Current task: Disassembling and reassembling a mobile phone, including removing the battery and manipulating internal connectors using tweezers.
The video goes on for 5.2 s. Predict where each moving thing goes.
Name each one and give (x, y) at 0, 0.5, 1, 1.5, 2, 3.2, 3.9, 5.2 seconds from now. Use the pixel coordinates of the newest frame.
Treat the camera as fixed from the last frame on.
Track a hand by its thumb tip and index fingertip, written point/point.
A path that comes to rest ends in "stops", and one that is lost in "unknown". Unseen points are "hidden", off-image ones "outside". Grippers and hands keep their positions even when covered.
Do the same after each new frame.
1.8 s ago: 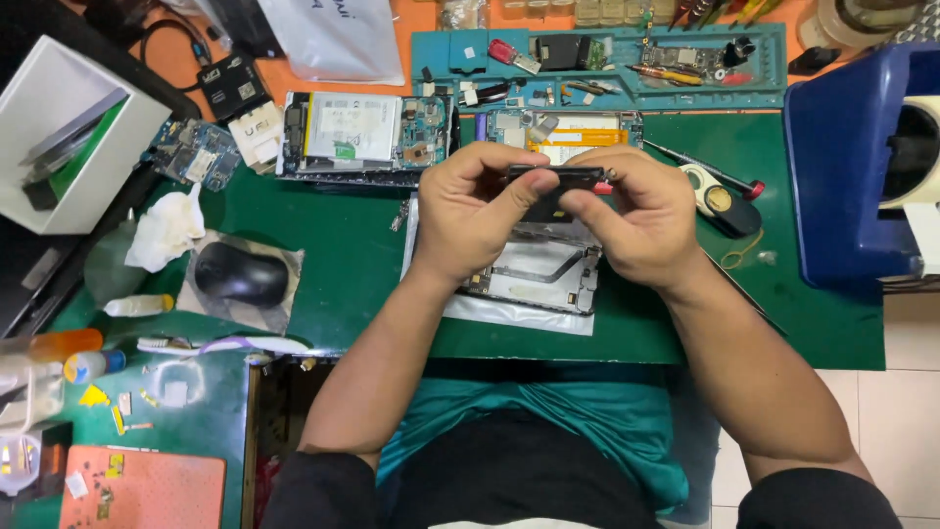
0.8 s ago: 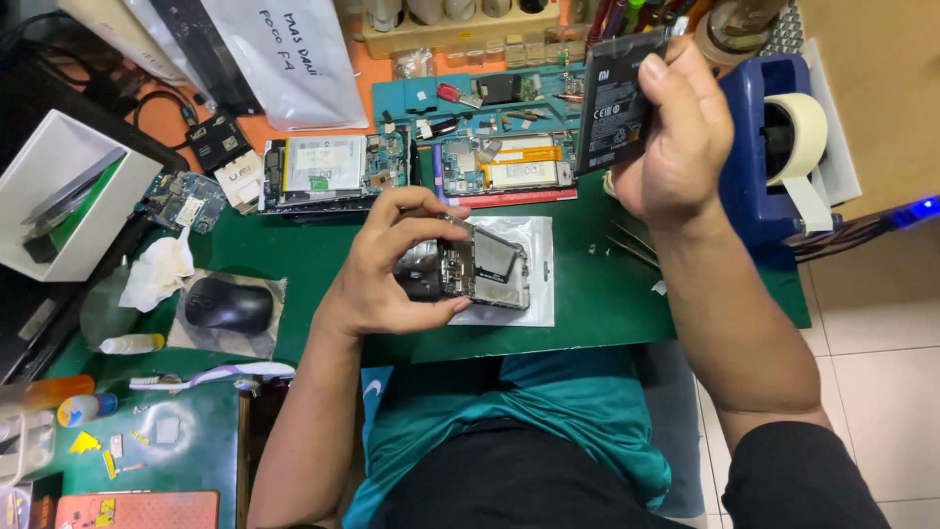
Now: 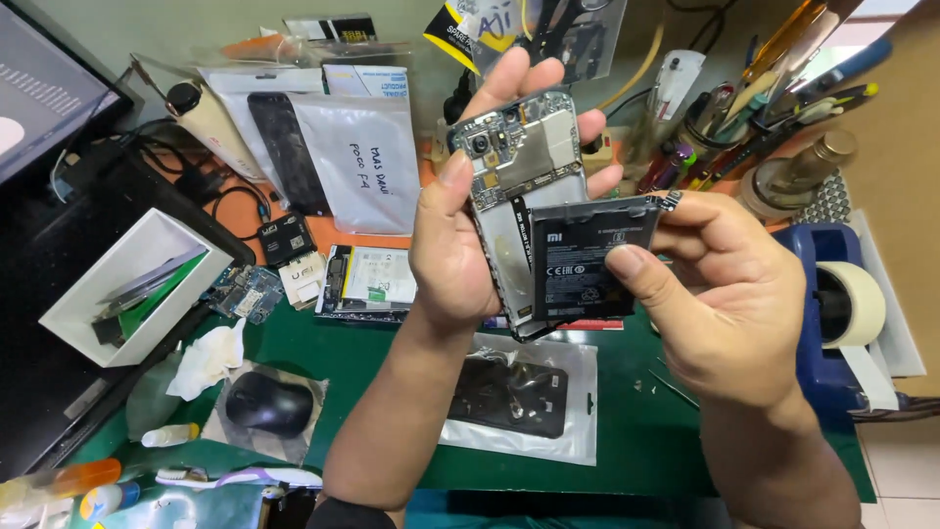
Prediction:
black phone battery: (590, 259) (557, 273) (544, 274) (562, 287) (591, 289) (568, 245) hidden (529, 348)
opened smartphone without back cover: (529, 213) (543, 227) (521, 233) (558, 244) (602, 250) (550, 216) (517, 263) (496, 325)
left hand: (470, 160)/(521, 62) (483, 182)/(560, 88) (530, 243)/(486, 124) (581, 265)/(572, 97) (620, 293)/(652, 164) (490, 212)/(513, 78) (505, 288)/(493, 71) (458, 352)/(519, 142)
right hand: (620, 256)/(643, 208) (578, 265)/(604, 251) (577, 291)/(607, 234) (680, 253)/(668, 190) (629, 269)/(643, 226) (533, 326)/(567, 256) (562, 351)/(566, 299) (505, 382)/(527, 366)

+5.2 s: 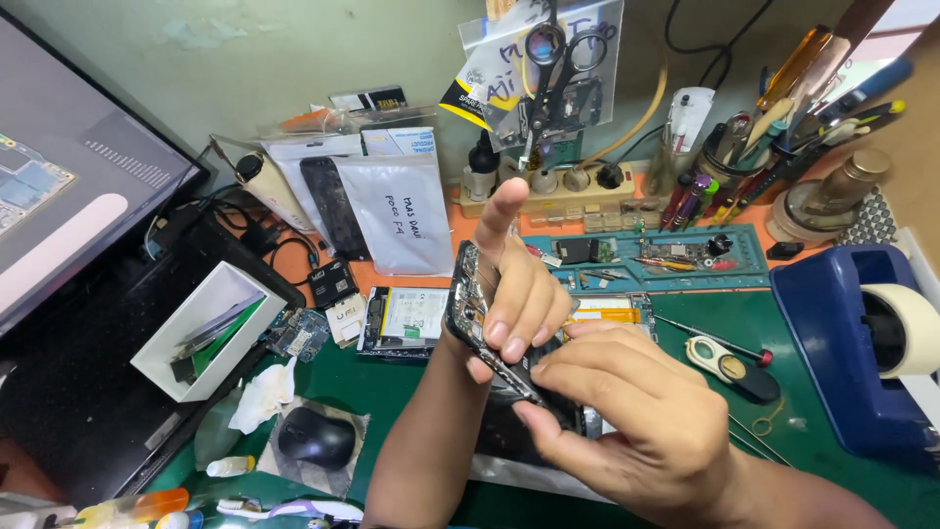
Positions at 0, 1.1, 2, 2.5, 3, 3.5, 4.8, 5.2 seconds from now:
opened smartphone without back cover: (507, 350) (539, 295) (553, 280) stops
left hand: (474, 376)/(519, 186) (567, 283)/(530, 133) (569, 263)/(516, 125) (561, 265)/(517, 133) (561, 266)/(527, 131) (563, 267)/(526, 136) (561, 267)/(528, 135) (570, 268)/(531, 132)
right hand: (516, 403)/(535, 387) (590, 314)/(586, 303) (618, 290)/(619, 298) (618, 287)/(617, 294) (619, 289)/(620, 296) (621, 293)/(616, 289) stops

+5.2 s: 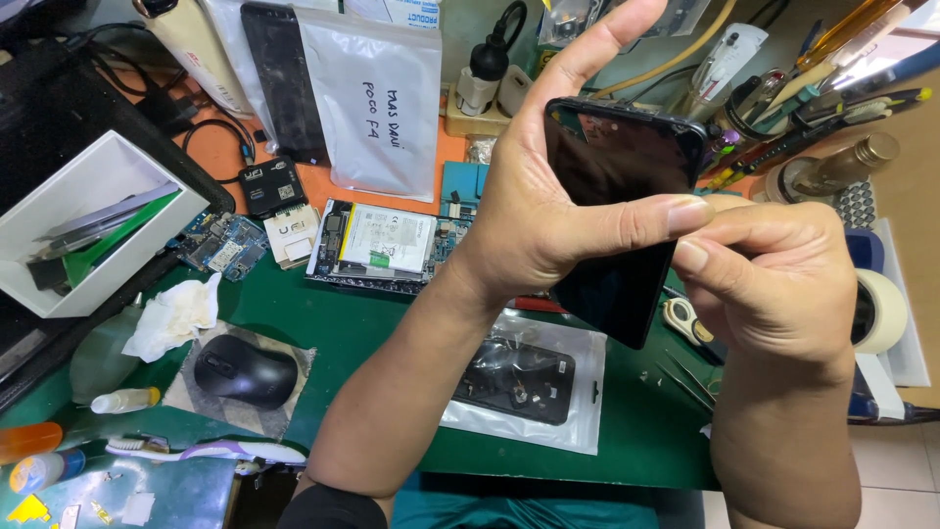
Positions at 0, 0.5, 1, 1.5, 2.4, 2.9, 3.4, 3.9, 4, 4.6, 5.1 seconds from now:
black phone battery: hidden hidden hidden hidden hidden hidden hidden hidden hidden (854, 208) (814, 202)
opened smartphone without back cover: (620, 220) (620, 220) (621, 220) (620, 222) (621, 220) (621, 221) (615, 191) (660, 178) (681, 201) (817, 218) (784, 217)
left hand: (695, 209)/(648, 8) (692, 209)/(649, 10) (691, 206)/(651, 9) (693, 209)/(651, 9) (695, 209)/(655, 10) (695, 209)/(654, 11) (690, 151)/(610, 1) (649, 120)/(635, 12) (700, 253)/(690, 43) (710, 238)/(719, 257) (735, 243)/(745, 224)
right hand: (688, 250)/(679, 245) (687, 248)/(677, 240) (686, 249)/(676, 241) (688, 250)/(680, 240) (686, 251)/(675, 239) (687, 253)/(680, 245) (721, 196)/(664, 188) (682, 224)/(693, 174) (721, 224)/(728, 198) (846, 266)/(786, 256) (850, 211)/(808, 212)

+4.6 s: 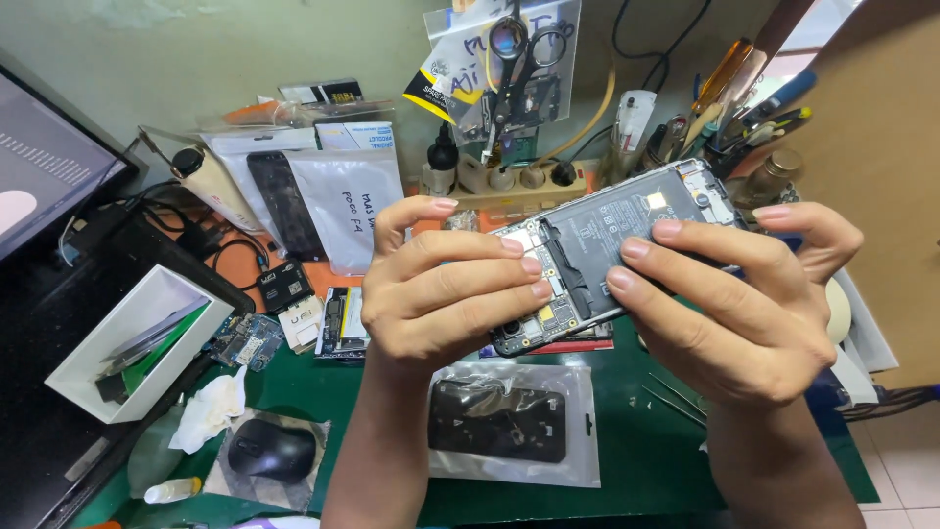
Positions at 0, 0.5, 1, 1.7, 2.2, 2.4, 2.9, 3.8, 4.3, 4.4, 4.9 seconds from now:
black phone battery: (624, 242) (613, 241) (594, 261) hidden hidden hidden hidden hidden hidden hidden hidden
opened smartphone without back cover: (605, 253) (597, 254) (583, 270) (581, 339) (579, 346) (580, 346) (587, 334) (577, 309) stops
left hand: (529, 279)/(551, 289) (558, 278)/(571, 264) (571, 315)/(545, 280) (565, 324)/(544, 300) (559, 329)/(549, 307) (559, 332)/(549, 309) (571, 313)/(554, 297) (578, 286)/(563, 274) (576, 291)/(558, 283) stops
right hand: (636, 281)/(607, 280) (644, 241)/(621, 246) (608, 271)/(598, 278) (584, 330)/(580, 334) (583, 341)/(583, 336) (583, 343)/(580, 337) (587, 323)/(581, 319) (604, 293)/(584, 297) (598, 299)/(574, 302) (597, 298)/(581, 304) (595, 299)/(580, 306)

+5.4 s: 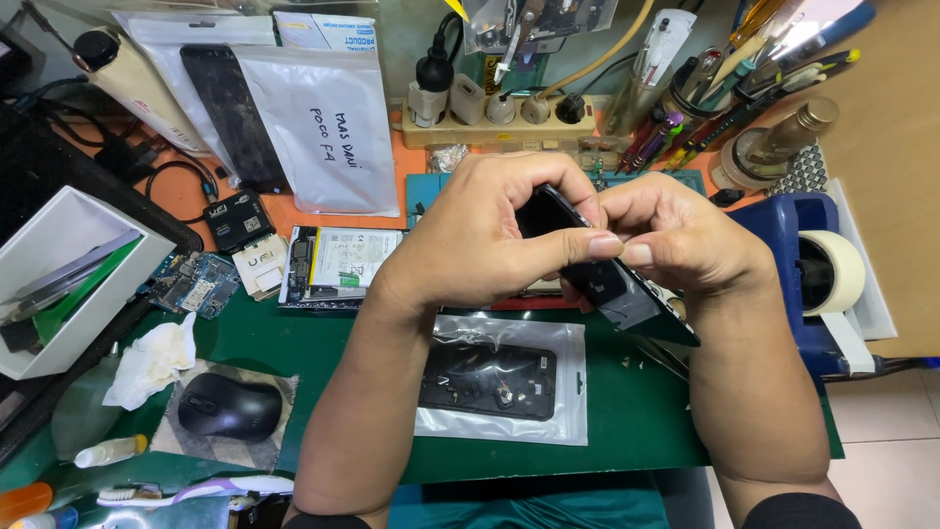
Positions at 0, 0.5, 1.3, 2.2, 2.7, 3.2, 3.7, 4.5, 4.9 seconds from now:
opened smartphone without back cover: (602, 267) (603, 268) (603, 267) (602, 268) (601, 268) (600, 267) (602, 269) (586, 228) (584, 219)
left hand: (616, 242)/(593, 233) (617, 246)/(593, 233) (617, 246)/(594, 237) (616, 245)/(593, 236) (613, 245)/(592, 234) (613, 245)/(592, 234) (615, 246)/(593, 235) (587, 194)/(555, 114) (570, 184)/(517, 56)
right hand: (628, 250)/(596, 259) (629, 254)/(607, 256) (627, 253)/(592, 257) (627, 254)/(593, 258) (625, 253)/(590, 253) (624, 253)/(587, 257) (626, 255)/(598, 261) (616, 253)/(594, 240) (625, 234)/(599, 216)

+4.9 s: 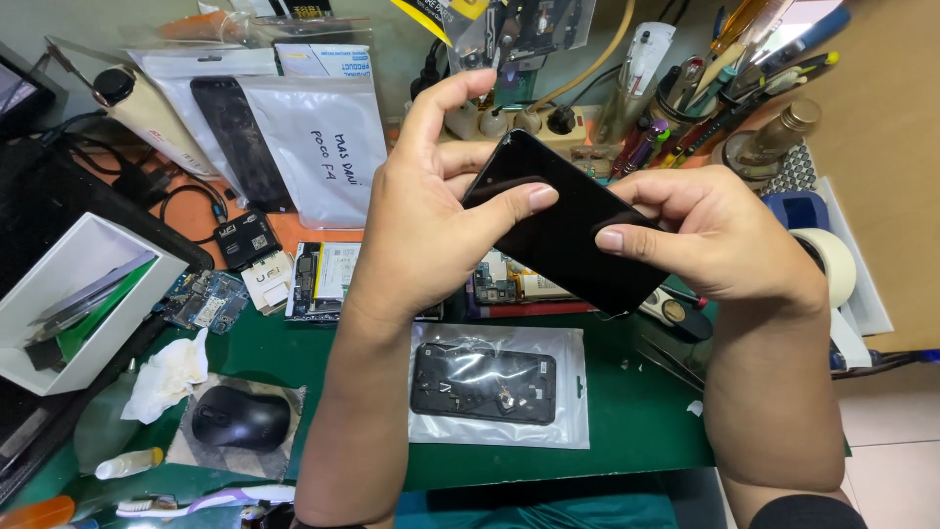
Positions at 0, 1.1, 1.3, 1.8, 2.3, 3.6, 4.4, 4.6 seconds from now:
black phone battery: hidden hidden hidden hidden (545, 398) (481, 487) (495, 471) (496, 470)
opened smartphone without back cover: (566, 225) (571, 232) (573, 233) (579, 226) (524, 398) (461, 487) (474, 468) (476, 468)
metal tweezers: (671, 363) (671, 363) (671, 363) (671, 363) (671, 363) (717, 390) (657, 427) (652, 420)
left hand: (547, 193)/(493, 77) (552, 202)/(477, 56) (547, 198)/(477, 57) (555, 199)/(475, 51) (456, 472)/(491, 324) outside/(430, 400) (395, 522)/(444, 380) (399, 521)/(447, 380)
right hand: (607, 237)/(582, 222) (602, 242)/(583, 234) (604, 239)/(580, 231) (613, 243)/(596, 210) (572, 434)/(557, 407) (739, 416)/(734, 373) (669, 449)/(656, 416) (680, 476)/(655, 420)

